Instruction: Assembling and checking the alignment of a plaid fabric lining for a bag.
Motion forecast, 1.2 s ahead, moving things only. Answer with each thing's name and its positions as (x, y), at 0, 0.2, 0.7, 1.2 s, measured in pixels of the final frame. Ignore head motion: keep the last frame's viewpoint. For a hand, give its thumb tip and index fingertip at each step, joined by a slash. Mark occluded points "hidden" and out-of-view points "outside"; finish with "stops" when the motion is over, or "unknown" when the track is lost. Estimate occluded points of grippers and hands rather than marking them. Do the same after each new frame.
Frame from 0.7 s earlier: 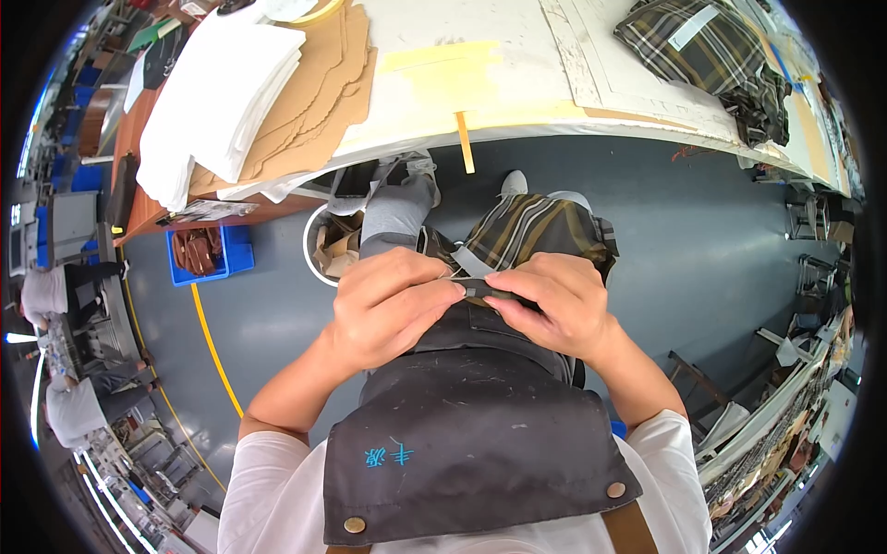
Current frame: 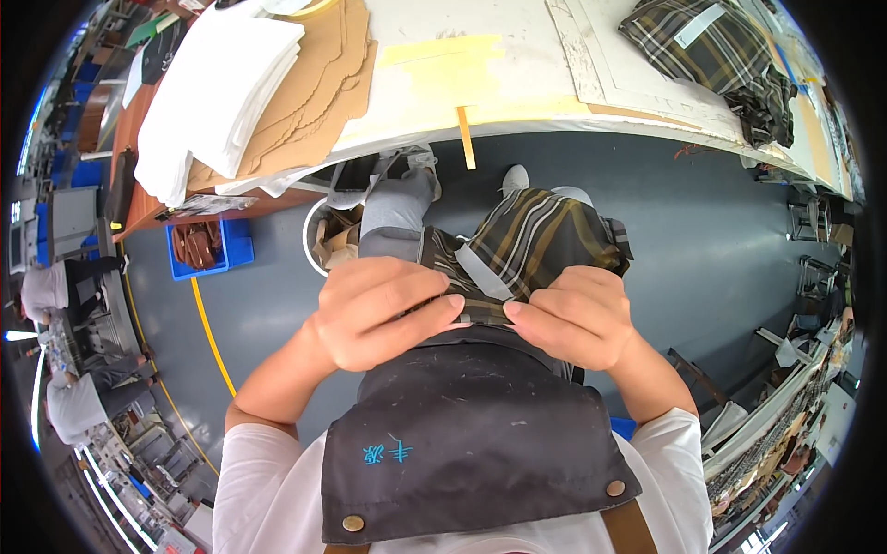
olive plaid fabric lining: (518, 256) (526, 255) (541, 251) (540, 262)
left hand: (455, 312)/(458, 295) (466, 305)/(470, 300) (474, 300)/(479, 295) (450, 284)/(444, 281)

